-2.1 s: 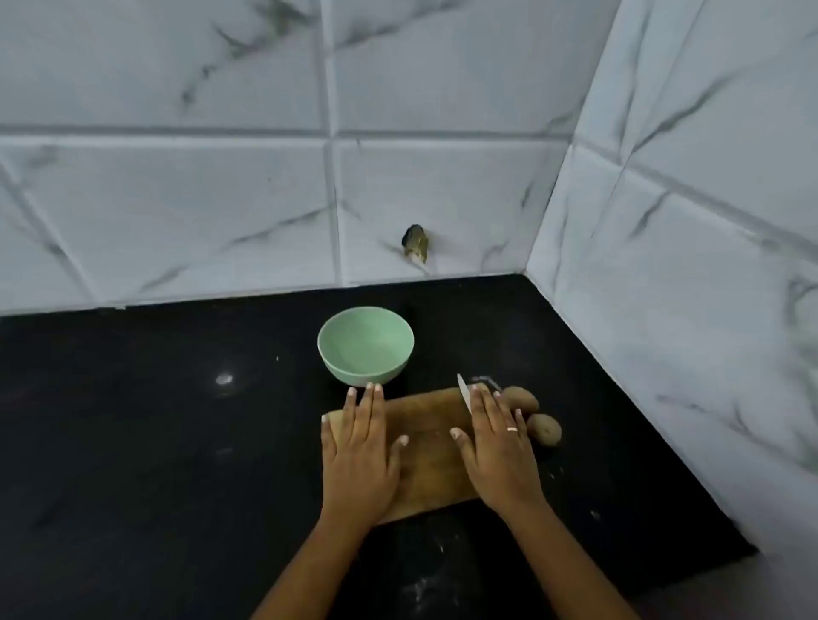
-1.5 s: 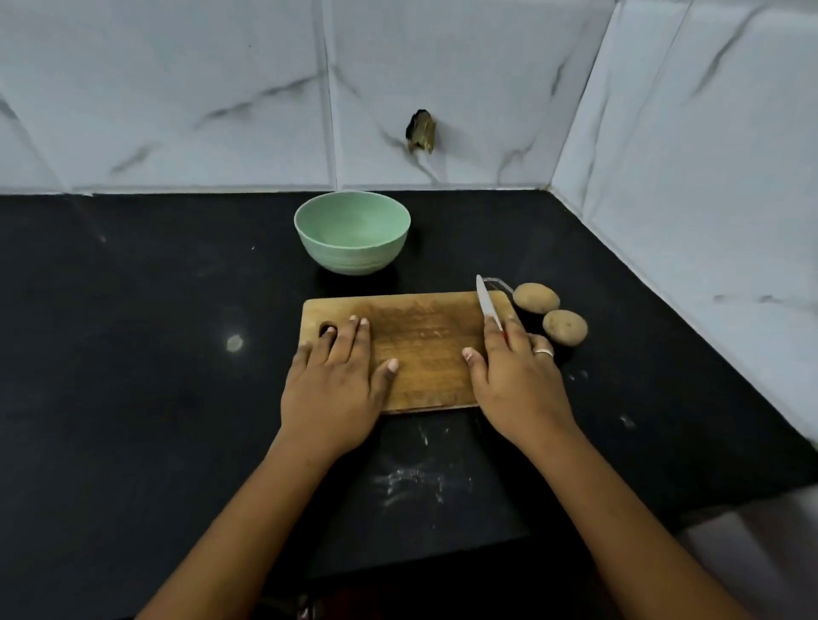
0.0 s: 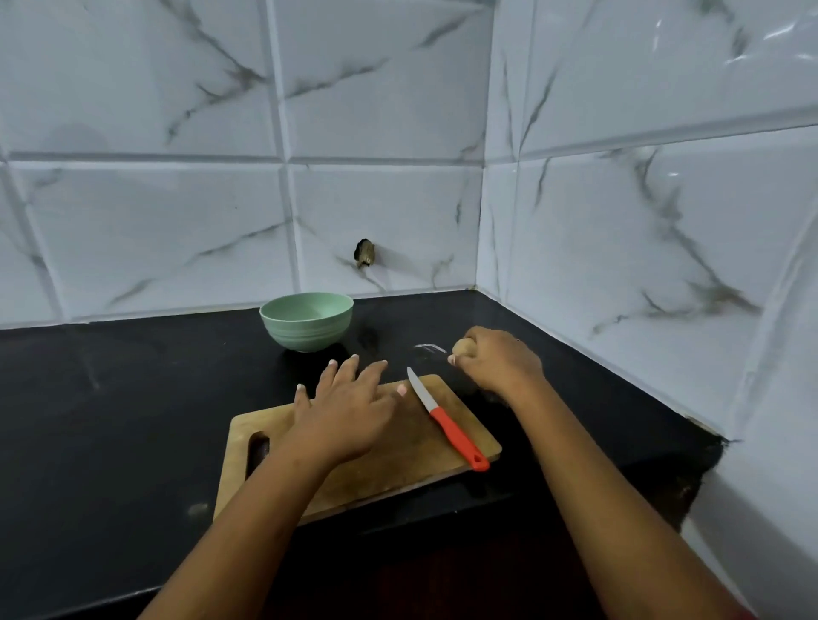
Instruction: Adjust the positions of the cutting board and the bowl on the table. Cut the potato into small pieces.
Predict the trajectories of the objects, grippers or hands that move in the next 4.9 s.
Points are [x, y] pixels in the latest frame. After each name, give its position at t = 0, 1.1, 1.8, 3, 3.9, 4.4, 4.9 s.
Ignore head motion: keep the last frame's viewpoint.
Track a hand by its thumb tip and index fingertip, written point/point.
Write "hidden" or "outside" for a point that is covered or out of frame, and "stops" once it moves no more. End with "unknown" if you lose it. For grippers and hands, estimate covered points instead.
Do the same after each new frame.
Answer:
green bowl: [307, 321] [304, 322] [141, 416] [270, 342] stops
red-handled knife: [442, 415] [442, 415] [442, 415] [442, 415] [442, 415] [452, 423] [428, 397]
oval brown potato: [465, 348] [487, 387] [487, 387] [487, 387] [477, 391] [355, 415] [369, 422]
left hand: [399, 380]/[386, 354] [278, 377]/[266, 352] [167, 443]/[166, 412] [269, 353]/[284, 330] [397, 406]/[406, 382] [392, 411]/[376, 395] [396, 425]/[378, 397]
right hand: [453, 354]/[465, 345] [320, 336]/[332, 321] [201, 445]/[210, 427] [281, 529]/[291, 442] [450, 383]/[470, 390] [397, 364]/[406, 384] [442, 424]/[434, 421]

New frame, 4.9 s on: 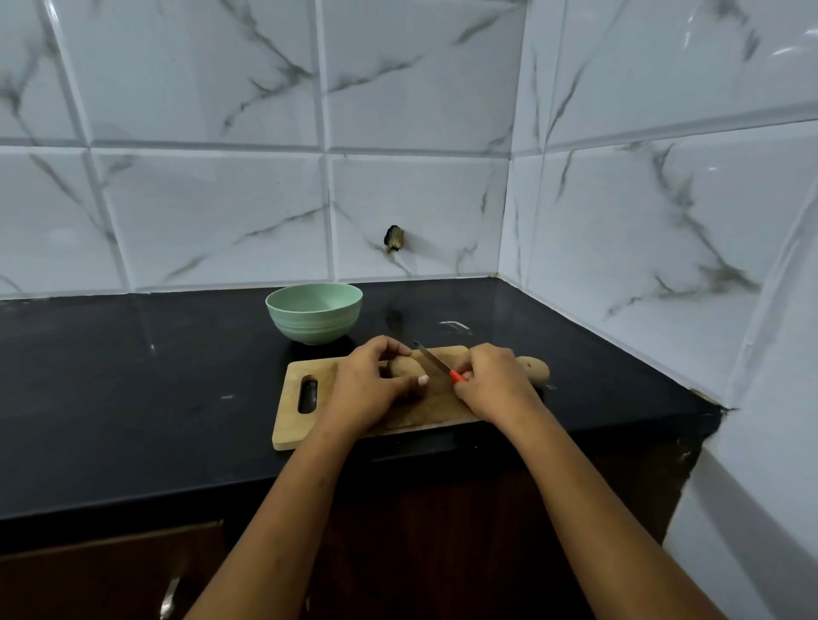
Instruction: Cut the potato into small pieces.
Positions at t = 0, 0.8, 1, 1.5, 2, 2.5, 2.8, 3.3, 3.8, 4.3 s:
red-handled knife: [450, 372] [434, 365] [427, 364] [418, 360] [391, 347] [407, 361] [419, 366] [429, 356] [438, 347] [447, 337]
left hand: [426, 378]/[411, 354] [408, 367]/[403, 347] [410, 368]/[403, 342] [408, 367]/[397, 344] [405, 363]/[404, 353] [405, 368]/[402, 352] [409, 367]/[408, 346] [406, 367]/[400, 349] [415, 371]/[392, 345] [388, 373]/[390, 350]
right hand: [466, 380]/[458, 379] [437, 367]/[430, 358] [434, 366]/[428, 340] [431, 364]/[417, 342] [415, 353]/[405, 350] [425, 370]/[414, 364] [449, 408]/[437, 396] [433, 389]/[423, 388] [438, 411]/[419, 382] [433, 353]/[456, 356]

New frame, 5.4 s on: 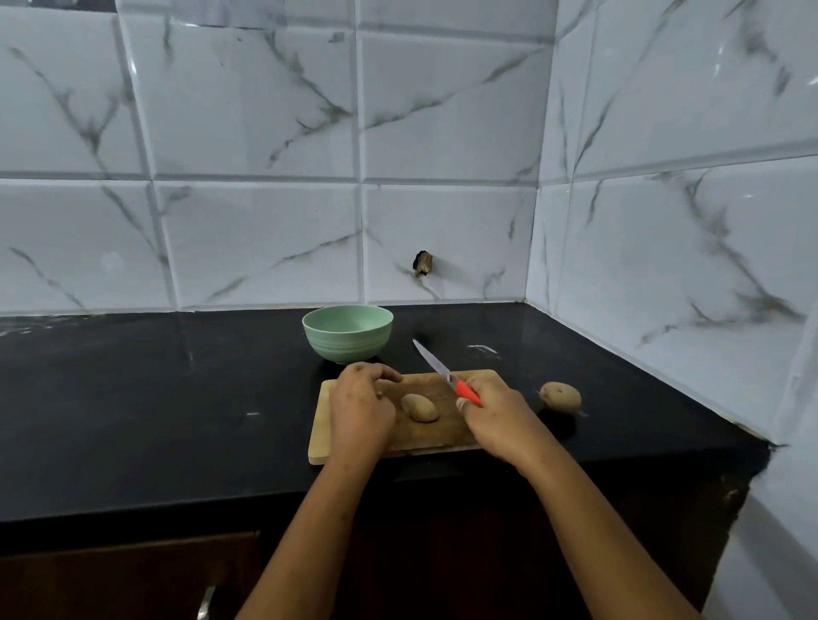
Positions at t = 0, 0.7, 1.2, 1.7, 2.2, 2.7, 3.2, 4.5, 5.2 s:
red-handled knife: [452, 381] [444, 407] [421, 397] [438, 413] [438, 406] [418, 396] [448, 417] [436, 415] [462, 406]
pale potato wedge: hidden hidden hidden hidden hidden hidden hidden [428, 401] [448, 403]
left hand: [372, 396]/[400, 380] [427, 403]/[420, 387] [423, 402]/[423, 389] [426, 402]/[418, 387] [421, 400]/[417, 387] [417, 399]/[416, 388] [421, 399]/[416, 388] [419, 399]/[413, 387] [417, 401]/[428, 376]
right hand: [458, 395]/[457, 398] [455, 415]/[445, 381] [440, 420]/[433, 403] [464, 442]/[446, 405] [451, 410]/[435, 376] [445, 424]/[434, 399] [464, 422]/[454, 422] [452, 444]/[442, 434] [473, 409]/[455, 399]

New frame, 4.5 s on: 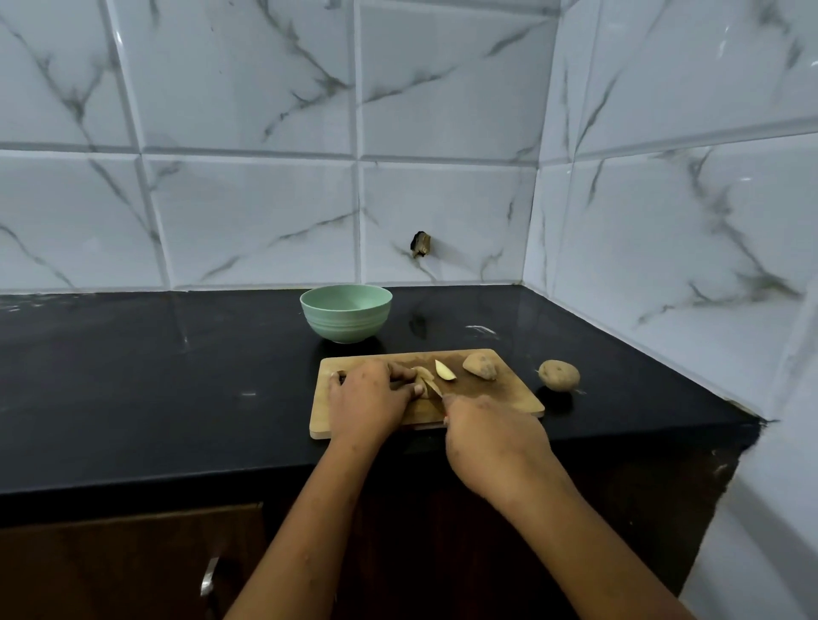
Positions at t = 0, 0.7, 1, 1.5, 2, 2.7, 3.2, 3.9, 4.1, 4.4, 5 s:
red-handled knife: [437, 391] [462, 382] [465, 384] [465, 363] [443, 383] [423, 381] [432, 398] [474, 371] [455, 387] [460, 386] [445, 389]
pale potato wedge: [428, 378] [450, 378] [445, 375] [445, 375] [445, 375] [445, 375] [445, 375] [445, 375] [444, 368] [458, 370] [458, 371]
left hand: [419, 376]/[413, 365] [417, 378]/[428, 354] [417, 375]/[420, 356] [418, 374]/[418, 353] [419, 382]/[413, 370] [416, 385]/[419, 379] [410, 378]/[412, 370] [415, 375]/[415, 367] [403, 372]/[405, 363] [407, 375]/[406, 370] [407, 376]/[410, 368]
right hand: [453, 419]/[442, 410] [473, 385]/[454, 376] [476, 395]/[456, 373] [480, 382]/[453, 378] [447, 390]/[449, 398] [448, 412]/[442, 401] [456, 459]/[453, 436] [478, 366]/[500, 406] [457, 386]/[481, 420] [470, 383]/[485, 405] [450, 392]/[456, 402]

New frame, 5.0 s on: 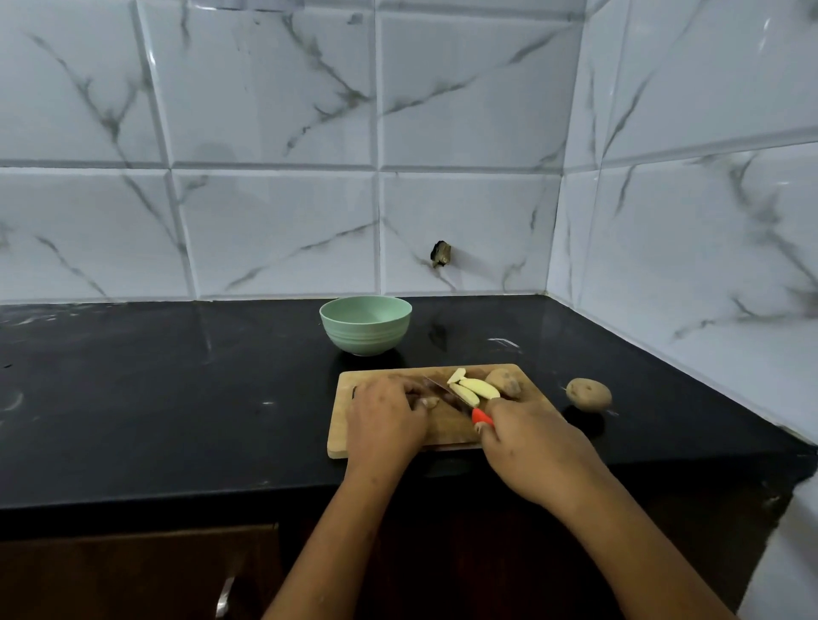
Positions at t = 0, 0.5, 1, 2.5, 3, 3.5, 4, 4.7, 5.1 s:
red-handled knife: [468, 409] [446, 413] [449, 415] [456, 419] [492, 396] [514, 356] [499, 355] [502, 356] [498, 363]
oval brown potato: [426, 400] [421, 401] [417, 403] [412, 401] [417, 396] [435, 391] [409, 377] hidden hidden
left hand: [427, 393]/[431, 384] [423, 391]/[424, 386] [409, 396]/[417, 389] [412, 392]/[415, 395] [403, 387]/[417, 371] [446, 389]/[452, 387] [413, 378]/[423, 378] [488, 403]/[457, 386] [448, 411]/[457, 408]
right hand: [473, 413]/[479, 422] [469, 455]/[463, 441] [464, 445]/[466, 448] [473, 444]/[474, 450] [495, 397]/[500, 427] [517, 358]/[511, 389] [503, 357]/[500, 392] [508, 361]/[499, 391] [502, 362]/[496, 384]

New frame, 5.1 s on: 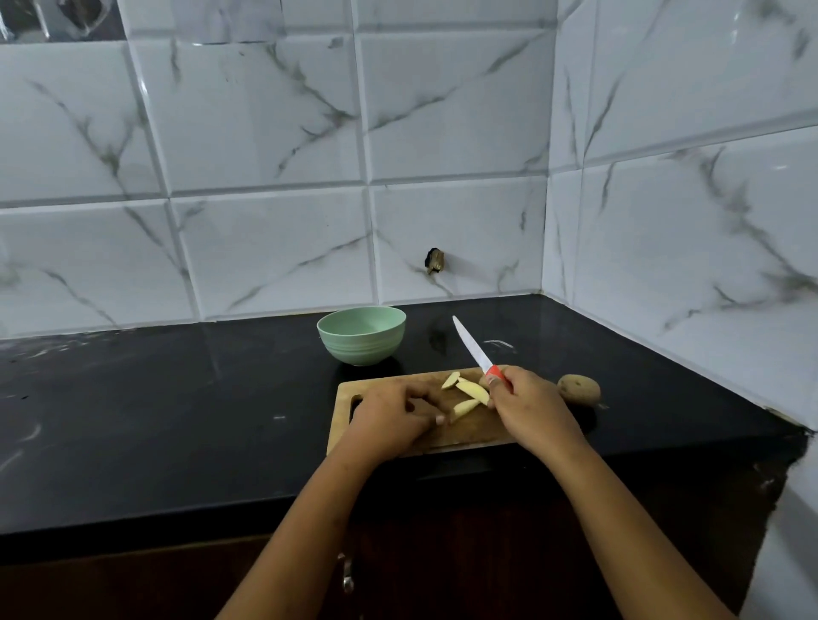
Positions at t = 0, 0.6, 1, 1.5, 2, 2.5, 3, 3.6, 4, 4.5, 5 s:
red-handled knife: [487, 366] [459, 368] [460, 417] [447, 408] [470, 432] [478, 400] [474, 418] [445, 425] [458, 418] [458, 425] [479, 383]
pale potato slice: [464, 408] [433, 408] [433, 410] [435, 410] [436, 411] [459, 409] stops
left hand: [441, 415]/[449, 411] [439, 406]/[430, 397] [430, 405]/[426, 393] [435, 404]/[428, 400] [431, 397]/[418, 395] [442, 399]/[434, 393] [405, 401]/[402, 386] [405, 398]/[399, 383] [416, 401]/[423, 393] [426, 396]/[423, 393] [439, 394]/[439, 387]
right hand: [490, 365]/[487, 385] [460, 368]/[460, 387] [460, 416]/[470, 426] [459, 422]/[460, 421] [486, 463]/[488, 460] [478, 405]/[483, 416] [479, 422]/[486, 440] [464, 454]/[464, 444] [467, 428]/[471, 433] [476, 457]/[475, 452] [478, 386]/[478, 396]

